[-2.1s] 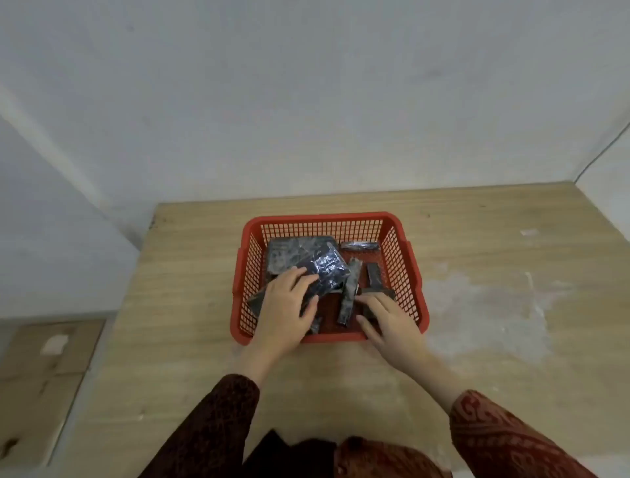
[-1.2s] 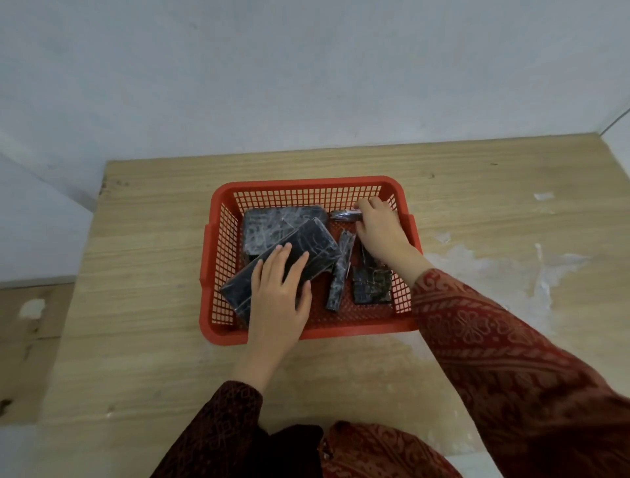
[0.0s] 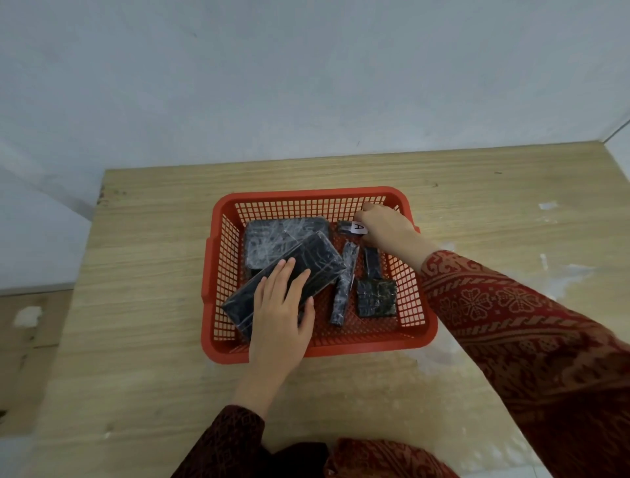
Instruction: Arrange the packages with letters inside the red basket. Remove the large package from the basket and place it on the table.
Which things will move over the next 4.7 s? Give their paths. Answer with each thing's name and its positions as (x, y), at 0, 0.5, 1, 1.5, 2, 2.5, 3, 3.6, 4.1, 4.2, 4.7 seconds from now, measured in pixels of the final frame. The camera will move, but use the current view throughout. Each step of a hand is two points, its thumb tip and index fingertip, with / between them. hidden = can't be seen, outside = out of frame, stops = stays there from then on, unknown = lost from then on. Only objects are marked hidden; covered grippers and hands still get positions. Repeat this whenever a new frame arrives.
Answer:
long black wrapped package labeled A: (285, 282) (285, 282) (285, 282) (285, 282) (285, 282) (292, 283) (286, 291) (470, 317) (474, 354) stops
small short black package labeled A: (372, 262) (372, 262) (368, 259) (366, 251) (364, 244) stops
square dark package labeled C: (376, 298) (376, 298) (376, 298) (376, 298) (376, 298) (376, 298) (376, 298) (376, 298) (376, 298) (375, 307) (379, 284)
left hand: (308, 298)/(305, 271) (308, 299)/(305, 271) (308, 298)/(305, 272) (307, 298)/(305, 273) (307, 298)/(306, 273) (273, 299)/(272, 276) (232, 323)/(229, 298) (295, 339)/(293, 338) stops
right hand: (371, 233)/(362, 224) (373, 233)/(358, 214) (361, 273)/(370, 247) (382, 236)/(366, 224) (375, 243)/(361, 229) (328, 267)/(319, 238) (309, 303)/(290, 250) (448, 320)/(481, 303) (402, 298)/(409, 275) (370, 305)/(379, 281) (369, 302)/(372, 283)

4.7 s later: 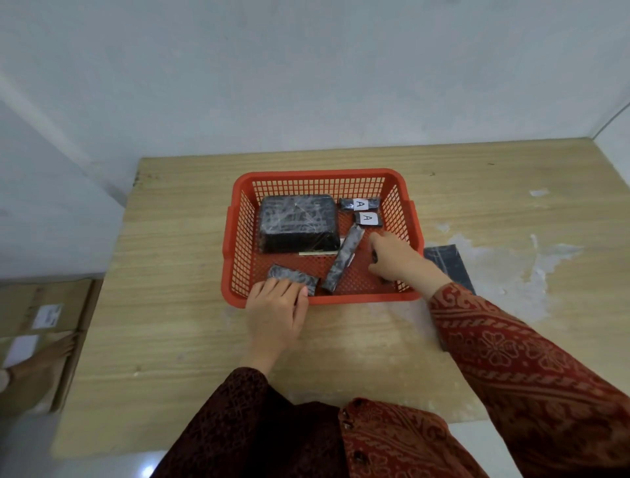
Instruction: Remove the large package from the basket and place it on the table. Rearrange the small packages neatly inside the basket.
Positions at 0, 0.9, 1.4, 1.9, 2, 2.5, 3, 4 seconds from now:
square dark package labeled C: (378, 256) (374, 248) (369, 240) stops
thin stick-shaped package labeled B: (344, 258) (344, 258) (344, 258) (346, 254) (345, 252) (367, 216) (354, 286) (344, 288)
flat rectangular package labeled C: (293, 279) (293, 279) (293, 279) (293, 279) (293, 279) (293, 279) (293, 279) (286, 261)
right hand: (369, 267)/(371, 252) (377, 239)/(367, 232) (369, 249)/(378, 224) (339, 259)/(351, 235) (331, 269)/(348, 244) (370, 230)/(375, 226) (366, 283)/(360, 277) (294, 269)/(294, 261)

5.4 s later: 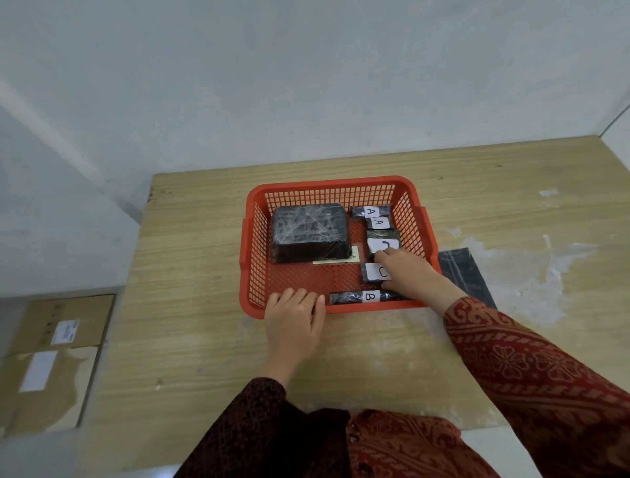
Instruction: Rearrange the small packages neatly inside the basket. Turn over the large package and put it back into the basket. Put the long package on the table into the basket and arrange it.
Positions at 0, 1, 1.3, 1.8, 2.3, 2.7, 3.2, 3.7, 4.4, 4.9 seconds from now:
long black wrapped package labeled A: (468, 286) (468, 286) (468, 286) (468, 286) (468, 286) (468, 286) (489, 294) (523, 289) (348, 229) (313, 259)
large wide gray-black package labeled A: (311, 232) (315, 224) (323, 213) (309, 237) (309, 224) (304, 219) stops
left hand: (320, 297)/(317, 312) (287, 225)/(276, 222) (289, 203)/(285, 199) (283, 225)/(276, 216) (289, 240)/(283, 245) (290, 248)/(284, 247) (450, 273)/(456, 260) (470, 279)/(508, 263) (313, 220)/(282, 211) (292, 270)/(269, 249)
right hand: (382, 284)/(380, 261) (341, 254)/(349, 201) (341, 236)/(352, 211) (334, 245)/(334, 247) (334, 232)/(347, 215) (331, 240)/(348, 216) (472, 311)/(488, 296) (506, 323)/(524, 313) (379, 231)/(398, 209) (349, 266)/(362, 246)

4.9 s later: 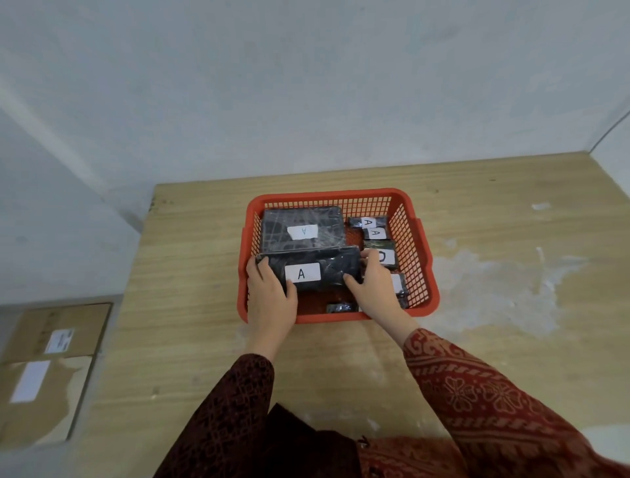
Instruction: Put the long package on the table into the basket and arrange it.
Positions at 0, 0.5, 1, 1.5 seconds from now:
left hand: (289, 279)/(267, 258) (284, 279)/(271, 268) (293, 287)/(276, 271) (306, 290)/(283, 272)

